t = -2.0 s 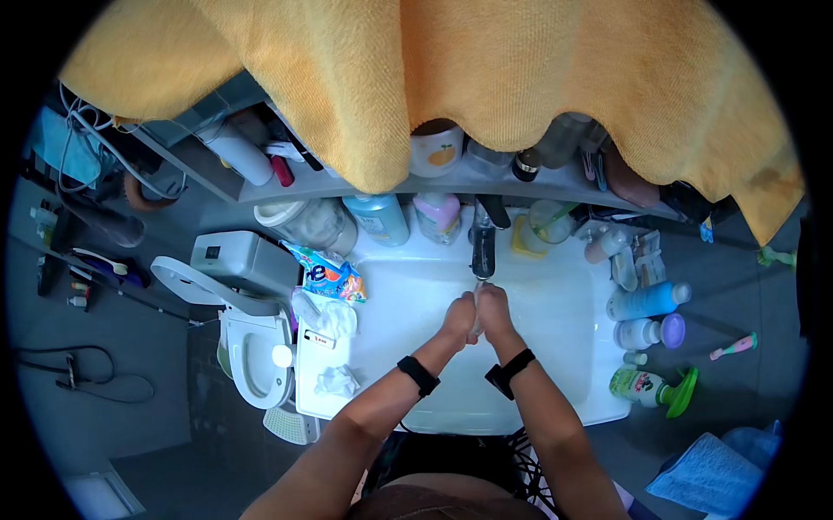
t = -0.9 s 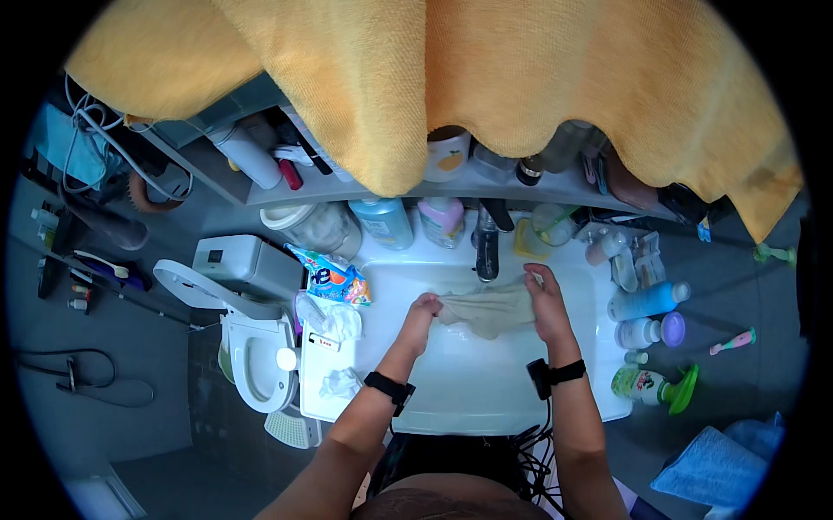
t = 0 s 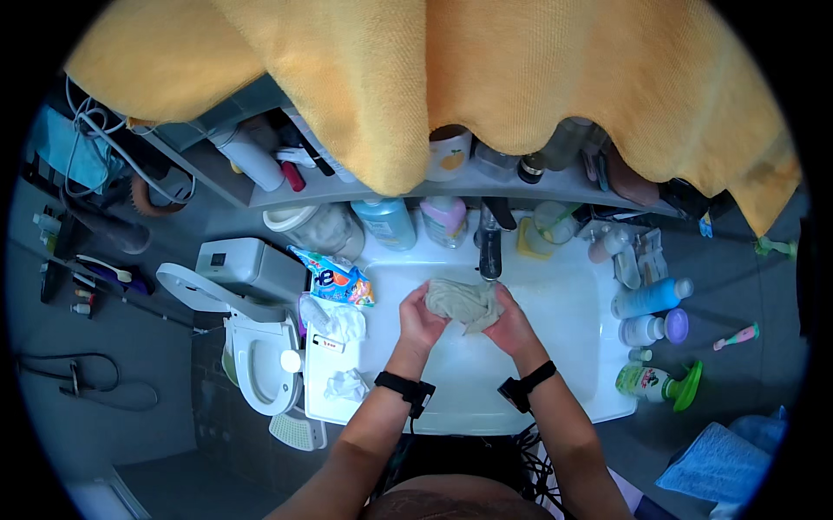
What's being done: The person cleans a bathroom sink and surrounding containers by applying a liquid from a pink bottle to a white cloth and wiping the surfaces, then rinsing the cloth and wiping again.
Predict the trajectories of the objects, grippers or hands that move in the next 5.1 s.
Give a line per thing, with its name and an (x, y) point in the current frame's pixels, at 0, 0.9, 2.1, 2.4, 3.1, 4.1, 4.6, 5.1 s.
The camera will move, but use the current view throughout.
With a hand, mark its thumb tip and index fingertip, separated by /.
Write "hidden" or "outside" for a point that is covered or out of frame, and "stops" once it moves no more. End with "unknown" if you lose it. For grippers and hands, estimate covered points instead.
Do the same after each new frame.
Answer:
white cloth: (463, 303) hidden (473, 324) (476, 318) (481, 323) (455, 404) (480, 409) (482, 408)
left hand: (429, 299)/(440, 295) (461, 311)/(473, 312) (448, 322)/(466, 331) (470, 332)/(489, 340) (470, 323)/(488, 321) (445, 376)/(466, 382) (497, 424)/(501, 423) (496, 415)/(498, 419)
right hand: (497, 301)/(477, 299) (476, 300)/(478, 308) (493, 305)/(482, 315) (459, 344)/(463, 344) (518, 296)/(525, 280) (466, 423)/(459, 409) (493, 374)/(471, 385) (472, 393)/(471, 391)

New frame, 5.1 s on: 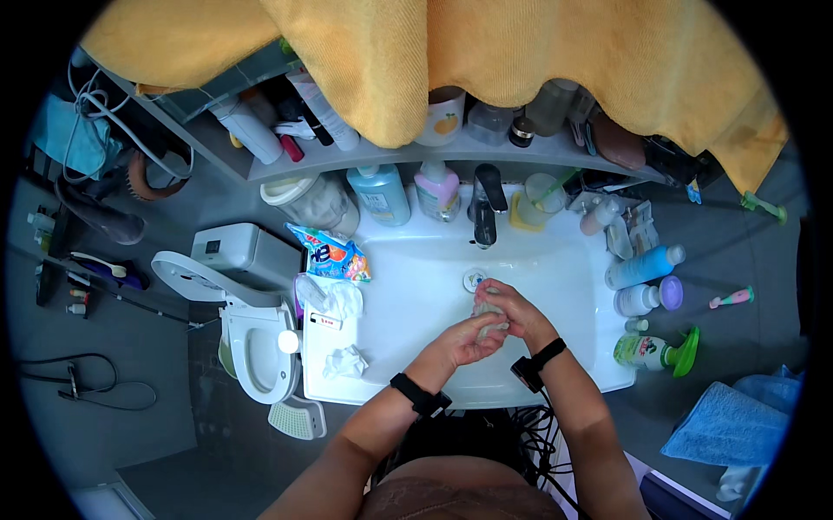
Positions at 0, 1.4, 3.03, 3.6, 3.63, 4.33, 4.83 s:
white cloth: (489, 321) (537, 344) (565, 488) (671, 506) (674, 504) (699, 452) (709, 395)
pale pink foam pump bottle: (599, 216) (599, 216) (599, 216) (599, 216) (599, 216) (599, 216) (718, 256)
left hand: (503, 326)/(505, 333) (542, 363)/(541, 368) outside/(554, 501) (665, 519)/(657, 515) (667, 517)/(658, 514) (703, 450)/(695, 449) (714, 291)/(704, 258)
right hand: (479, 305)/(477, 305) (519, 309)/(508, 313) (572, 499)/(562, 480) (678, 502)/(681, 491) (682, 499)/(685, 489) (709, 450)/(703, 436) (718, 397)/(712, 388)

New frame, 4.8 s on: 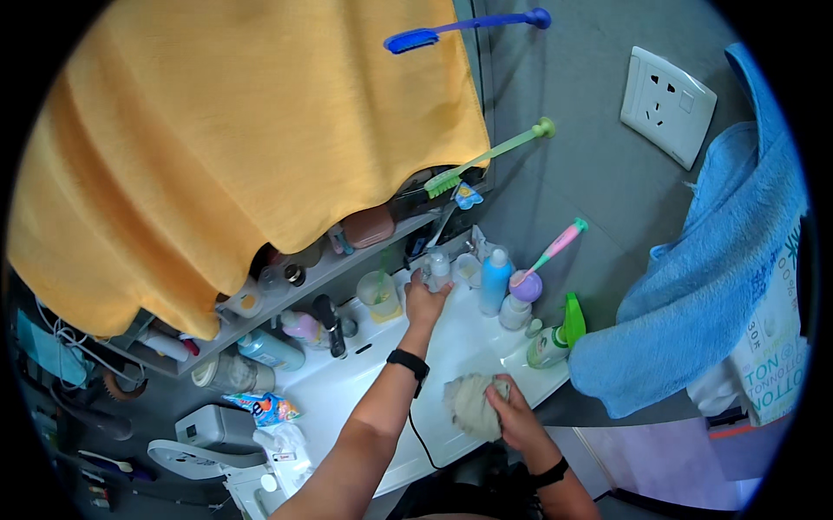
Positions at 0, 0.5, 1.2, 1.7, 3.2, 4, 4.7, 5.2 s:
white cloth: (474, 404) (504, 374) (549, 470) hidden hidden hidden hidden hidden
pale pink foam pump bottle: (436, 270) (448, 240) (437, 425) hidden hidden hidden hidden hidden
left hand: (455, 300)/(424, 285) (462, 259)/(437, 252) (466, 438)/(431, 405) outside unknown
right hand: (493, 398)/(487, 392) (517, 376)/(514, 370) (577, 485)/(568, 442) unknown

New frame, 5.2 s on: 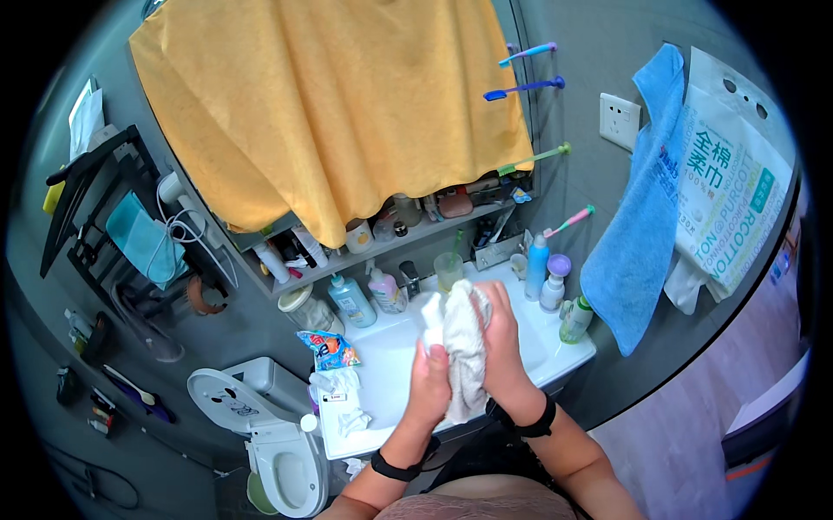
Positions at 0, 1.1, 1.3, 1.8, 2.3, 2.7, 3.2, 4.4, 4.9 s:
white cloth: (465, 347) (428, 377) (448, 343) (434, 373) (430, 364) (423, 348) (436, 339) (428, 348) (415, 382)
pale pink foam pump bottle: (433, 325) (400, 324) (425, 344) (396, 322) (406, 324) (401, 338) (417, 356) (409, 331) (376, 335)
left hand: (422, 356)/(439, 331) (386, 351)/(398, 332) (422, 370)/(426, 342) (372, 336)/(404, 324) (389, 346)/(399, 324) (395, 370)/(413, 340) (408, 383)/(423, 352) (416, 355)/(425, 333) (352, 336)/(382, 331)
right hand: (456, 325)/(462, 316) (425, 373)/(436, 352) (440, 316)/(443, 306) (437, 362)/(428, 352) (430, 366)/(437, 347) (421, 338)/(428, 322) (415, 330)/(423, 313) (413, 319)/(424, 307) (424, 361)/(427, 366)

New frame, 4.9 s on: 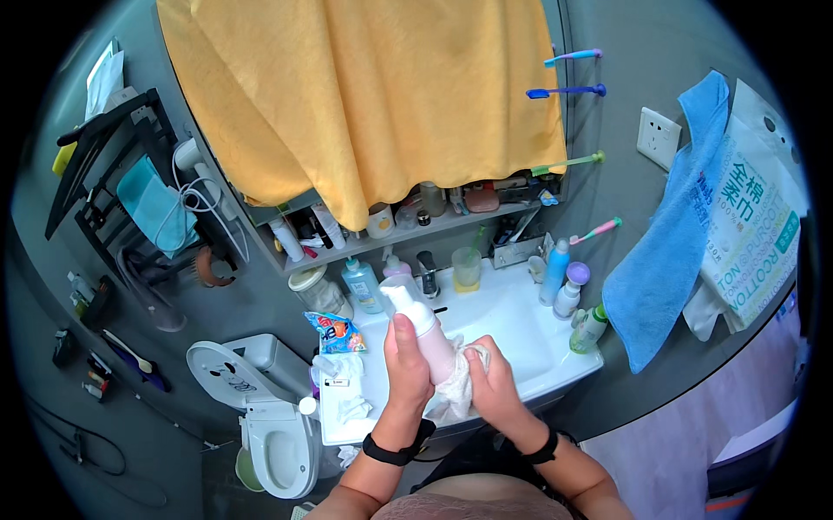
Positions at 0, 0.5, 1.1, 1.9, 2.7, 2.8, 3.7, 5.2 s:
white cloth: (457, 383) (490, 350) (455, 368) (486, 351) (470, 384) (475, 398) (519, 348) hidden
pale pink foam pump bottle: (424, 331) (426, 324) (428, 316) (457, 305) (437, 330) (437, 330) (485, 374) (544, 227)
left hand: (400, 331)/(429, 327) (492, 374)/(475, 346) (405, 318)/(435, 314) (445, 324)/(456, 302) (405, 335)/(448, 321) (385, 333)/(448, 319) (476, 379)/(492, 371) (550, 240)/(538, 233)
right hand: (470, 362)/(470, 367) (483, 332)/(489, 320) (461, 360)/(464, 341) (483, 344)/(493, 326) (479, 357)/(468, 357) (485, 355)/(463, 362) (498, 320)/(497, 329) (558, 310)/(561, 311)

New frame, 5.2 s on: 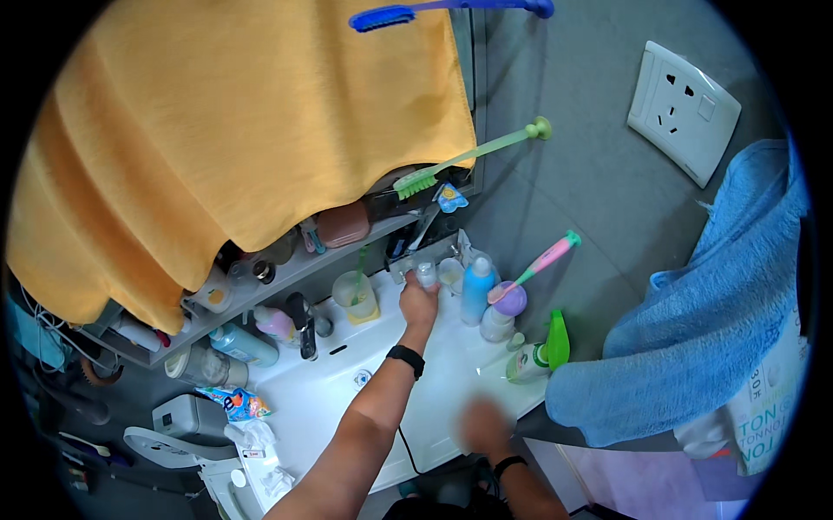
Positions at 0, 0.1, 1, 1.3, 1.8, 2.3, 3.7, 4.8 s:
white cloth: hidden hidden hidden hidden hidden hidden (321, 487) (398, 427)
clear cup with green toothbrush: (354, 295) (354, 295) (354, 295) (331, 304) (331, 301) (309, 401) (182, 487) (206, 461)
left hand: (438, 300)/(414, 290) (438, 297)/(414, 287) (407, 324)/(387, 310) (351, 330)/(316, 330) (349, 318)/(313, 309) (317, 424)/(278, 403) (194, 499)/(179, 498) (330, 341)/(301, 329)
right hand: (459, 436)/(467, 434) (460, 433)/(467, 431) (444, 435)/(450, 432) (441, 435)/(446, 431) (436, 436)/(441, 432) (389, 454)/(395, 449) (320, 486)/(329, 479) (396, 430)/(404, 422)

